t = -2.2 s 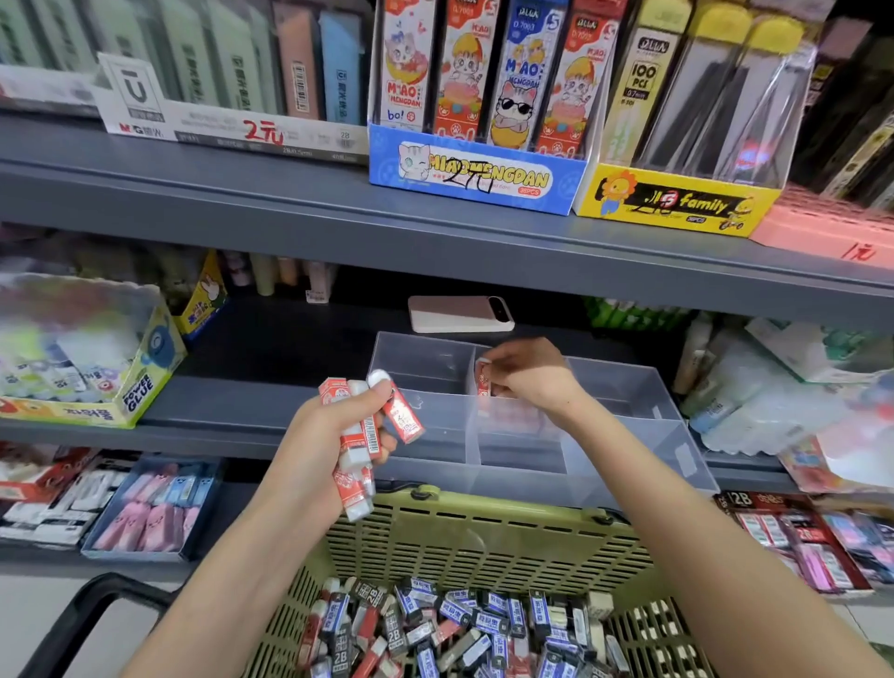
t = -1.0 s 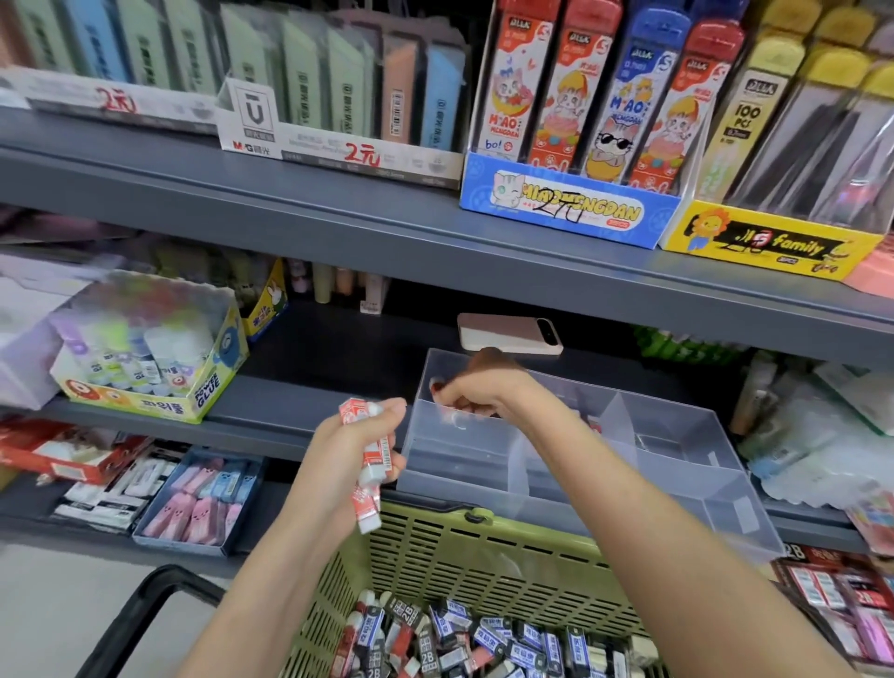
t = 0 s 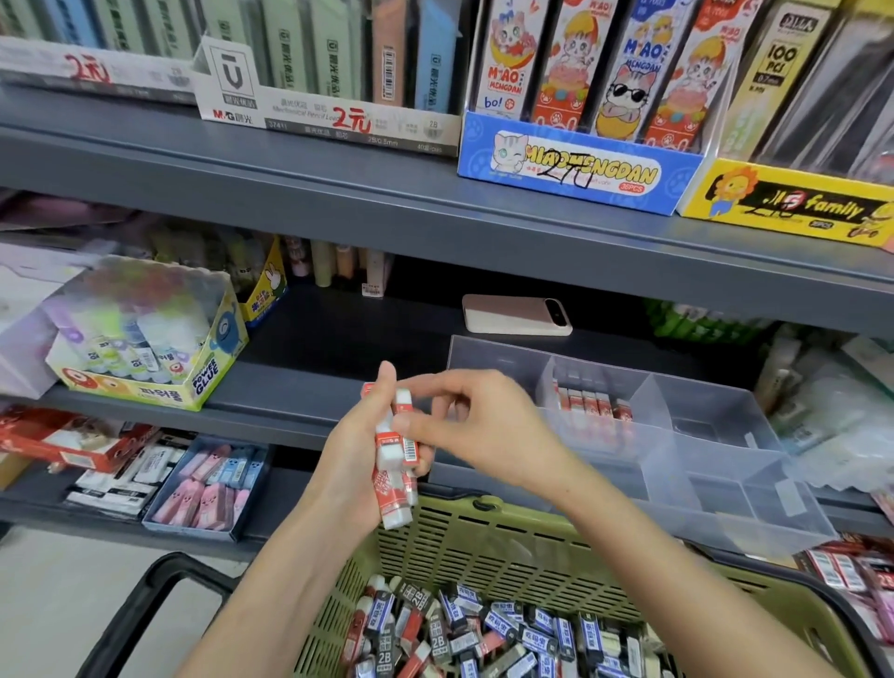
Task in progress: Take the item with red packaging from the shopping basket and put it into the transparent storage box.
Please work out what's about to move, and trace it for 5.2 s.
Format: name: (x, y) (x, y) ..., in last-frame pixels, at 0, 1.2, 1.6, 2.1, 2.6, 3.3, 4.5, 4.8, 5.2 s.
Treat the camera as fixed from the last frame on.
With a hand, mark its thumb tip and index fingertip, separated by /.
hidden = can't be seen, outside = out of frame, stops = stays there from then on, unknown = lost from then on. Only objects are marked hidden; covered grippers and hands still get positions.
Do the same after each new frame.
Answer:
bunch of red-and-white erasers: (393, 461) (389, 458) (389, 460) (387, 469) (405, 514) (436, 458) hidden hidden hidden
red-sleeved white eraser: (407, 426) (467, 405) stops
red-and-white eraser: hidden (400, 417) (401, 419) (397, 413) (475, 438) (568, 397) (577, 404) stops
red-and-white eraser: hidden hidden hidden hidden hidden hidden (606, 399) (582, 397) (594, 408)
red-and-white eraser: hidden hidden hidden hidden hidden hidden (498, 414) (509, 413) (529, 400)
left hand: (396, 363)/(443, 387) (395, 365)/(430, 392) (396, 367)/(432, 390) (387, 354)/(432, 364) (426, 373)/(449, 391) (435, 347)/(471, 371) (511, 398)/(486, 364) (525, 397)/(511, 362) (535, 376)/(516, 361)
right hand: (393, 415)/(383, 403) (452, 383)/(481, 388) (456, 380)/(472, 382) (420, 357)/(426, 365) (466, 438)/(485, 402) (569, 391)/(571, 397) (610, 362)/(619, 370) (576, 392)/(579, 383) (580, 370)/(578, 380)

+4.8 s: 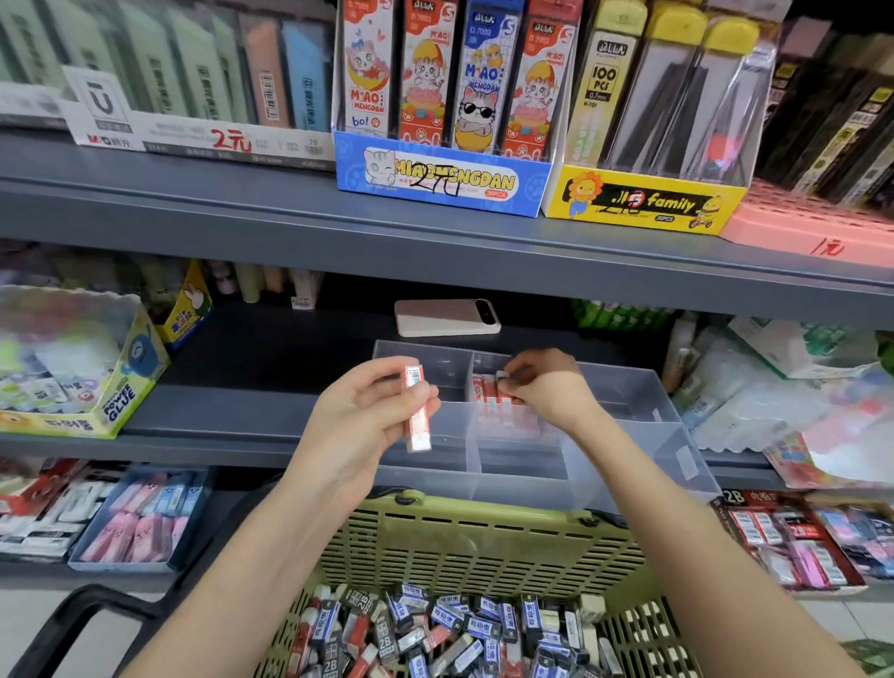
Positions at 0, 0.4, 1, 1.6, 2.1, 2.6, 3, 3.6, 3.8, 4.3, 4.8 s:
red-and-white eraser: (418, 408) (435, 395) (549, 373) (518, 391) (519, 396) (519, 396) hidden hidden hidden hidden hidden
bunch of red-sleeved erasers: hidden hidden hidden hidden hidden (357, 673) outside (324, 646) (288, 629) (271, 632) (266, 644)
left hand: (427, 392)/(420, 361) (436, 372)/(425, 359) (474, 425)/(459, 408) (475, 458)/(455, 436) (349, 498)/(340, 478) (285, 565)/(285, 548) (280, 571)/(290, 558) (313, 599)/(330, 585) (283, 585)/(314, 569) (281, 578)/(309, 569) (291, 594)/(311, 577)
right hand: (498, 385)/(503, 376) (491, 363)/(491, 373) (575, 345)/(559, 343) (522, 382)/(519, 382) (412, 612)/(412, 592) outside/(357, 631) outside (348, 669)/(345, 660) outside/(374, 660) outside/(367, 659) outside/(368, 671)

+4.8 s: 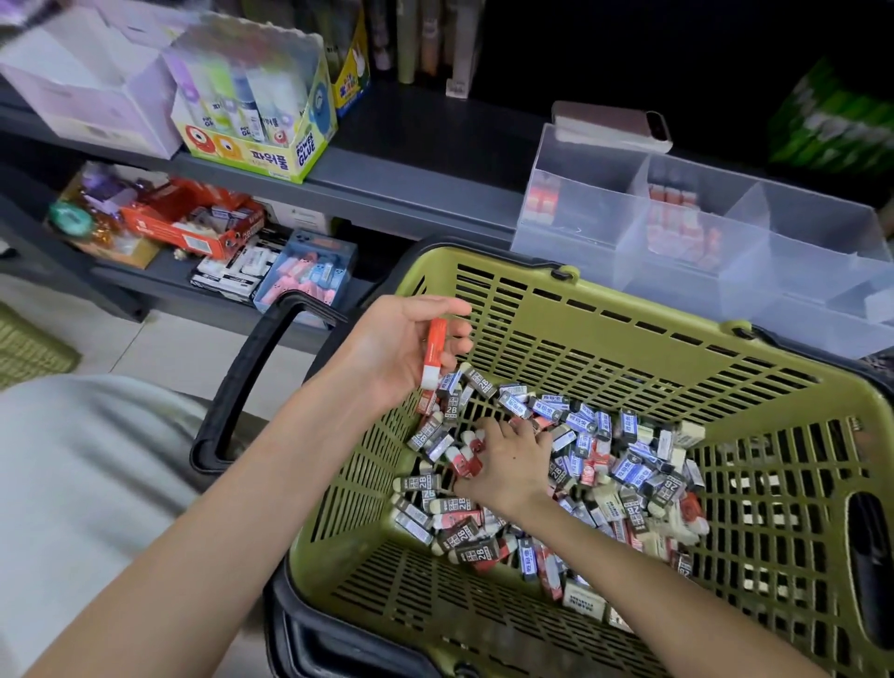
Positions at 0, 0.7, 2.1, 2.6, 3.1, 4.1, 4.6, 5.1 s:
bunch of red-sleeved erasers: (434, 352) (548, 413) (468, 212) (475, 234) (489, 201) (510, 210) (508, 221) (499, 217)
red-sleeved white eraser: hidden hidden (577, 194) (565, 205) stops
red-sleeved white eraser: hidden hidden hidden hidden hidden (535, 167) (619, 147) (587, 201)
left hand: (462, 316)/(473, 314) (601, 366)/(587, 388) (472, 161)/(470, 171) (493, 187)/(485, 194) (498, 146)/(501, 155) (537, 145)/(523, 120) (531, 151)/(521, 135) (518, 147)/(513, 140)
right hand: (451, 480)/(476, 428) (515, 430)/(544, 368) (577, 163)/(582, 177) (575, 187)/(575, 184) (571, 193)/(561, 187) (534, 211)/(510, 138) (612, 140)/(617, 129) (589, 170)/(591, 170)

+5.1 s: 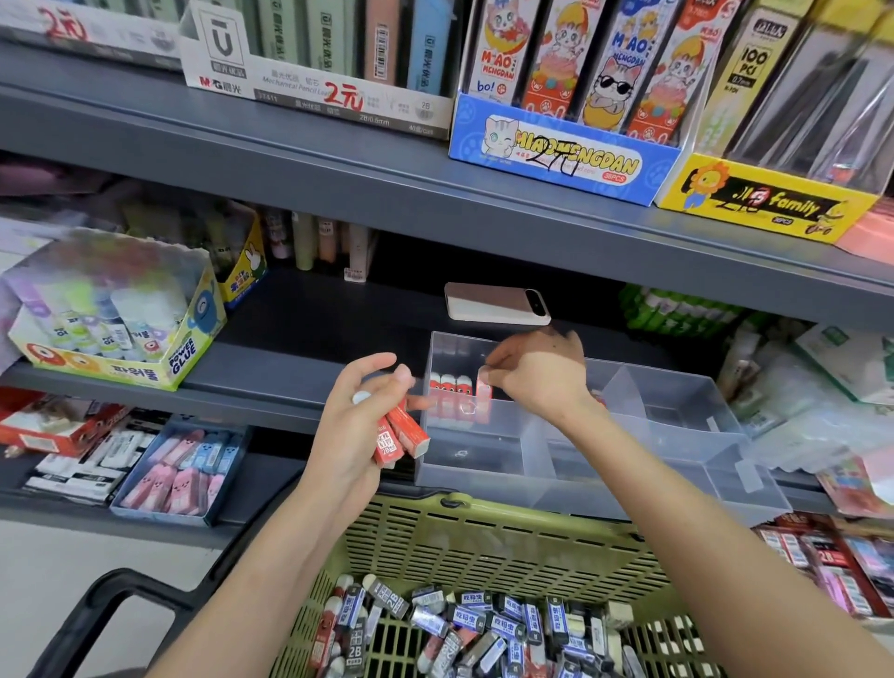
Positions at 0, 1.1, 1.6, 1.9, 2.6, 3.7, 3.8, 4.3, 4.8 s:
bunch of red-sleeved erasers: (395, 431) (380, 431) (379, 428) (377, 427) hidden hidden hidden hidden hidden
red-sleeved white eraser: hidden (506, 355) (513, 400) stops
red-sleeved white eraser: hidden hidden hidden hidden (493, 349) (493, 399) (494, 399) hidden hidden
red-sleeved white eraser: hidden hidden hidden hidden (382, 421) (403, 399) (406, 398) (409, 387) (445, 380)
left hand: (406, 372)/(404, 351) (380, 351)/(402, 370) (377, 350)/(403, 371) (363, 345)/(398, 366) (387, 385)/(392, 361) (400, 373)/(399, 357) (404, 376)/(406, 359) (405, 370)/(385, 371) (438, 407)/(436, 370)
right hand: (481, 359)/(483, 356) (503, 350)/(509, 328) (499, 371)/(505, 370) (499, 353)/(504, 366) (495, 334)/(498, 323) (493, 379)/(487, 373) (495, 369)/(494, 364) (423, 398)/(429, 395) (450, 361)/(458, 347)

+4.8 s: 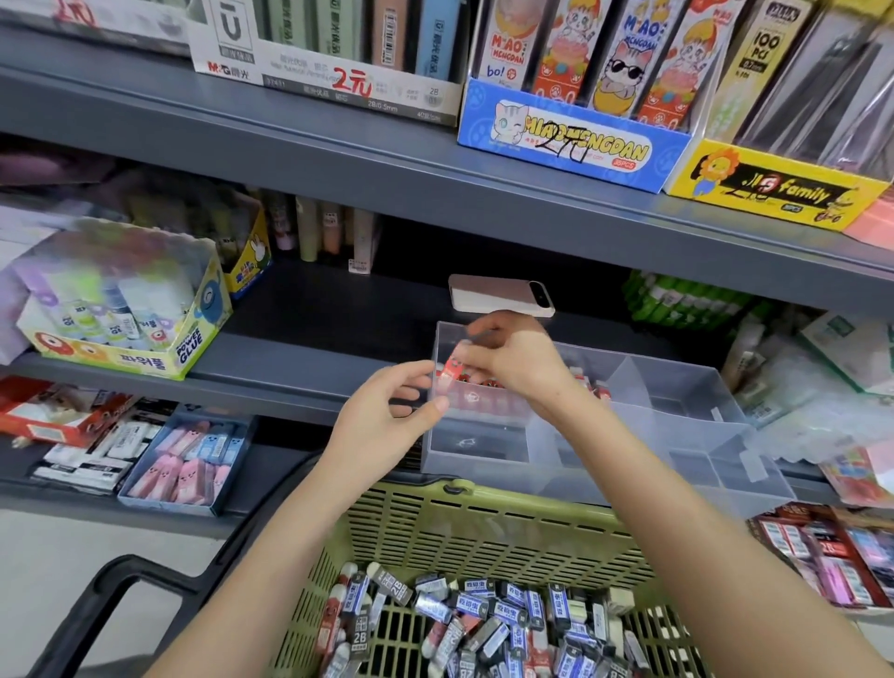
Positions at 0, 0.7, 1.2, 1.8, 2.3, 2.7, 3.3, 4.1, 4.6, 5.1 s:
bunch of red-and-white erasers: hidden hidden hidden hidden hidden (457, 633) outside (429, 677) outside outside
left hand: (444, 396)/(442, 359) (447, 387)/(450, 356) (378, 489)/(391, 470) (383, 505)/(397, 477) (384, 503)/(395, 475) (461, 581)/(477, 562) (474, 660)/outside (502, 666)/(465, 656) (508, 664)/(497, 671) (497, 654)/(498, 655)
right hand: (456, 351)/(463, 337) (475, 374)/(473, 375) (453, 646)/(433, 619) (462, 617)/(446, 596) (460, 616)/(447, 581) (449, 616)/(455, 616) outside outside outside outside

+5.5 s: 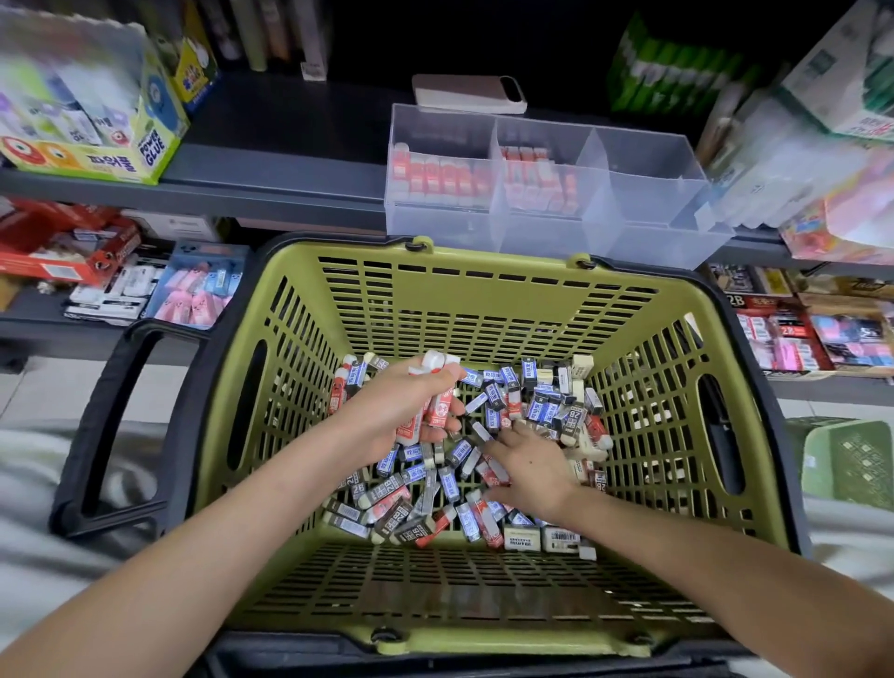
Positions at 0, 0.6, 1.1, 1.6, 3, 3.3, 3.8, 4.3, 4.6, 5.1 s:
bunch of red-and-white erasers: (429, 397) (421, 399) (466, 279) (464, 139) (535, 112) (505, 113) (514, 116) (527, 120) (541, 92) (553, 125)
red-and-white eraser: hidden (483, 449) (537, 294) (626, 150) hidden hidden hidden hidden hidden hidden
red-and-white eraser: hidden hidden (520, 255) (500, 133) (595, 111) (576, 157) (573, 176) (588, 146) hidden hidden
red-and-white eraser: hidden hidden hidden hidden hidden hidden (525, 113) (581, 105) (585, 133) (590, 148)
left hand: (459, 364)/(465, 371) (464, 380)/(457, 388) (522, 282)/(512, 273) (510, 148)/(488, 152) (578, 100)/(584, 116) (544, 83)/(523, 109) (550, 83)/(538, 107) (577, 84)/(564, 108) (569, 123)/(553, 115) (572, 145)/(552, 133)
right hand: (481, 492)/(481, 441) (476, 418)/(480, 402) (554, 275)/(540, 269) (638, 159)/(645, 175) (619, 74)/(615, 58) (576, 130)/(571, 113) (562, 146)/(571, 135) (611, 83)/(608, 76) (600, 113)/(600, 109) (606, 112)/(598, 107)

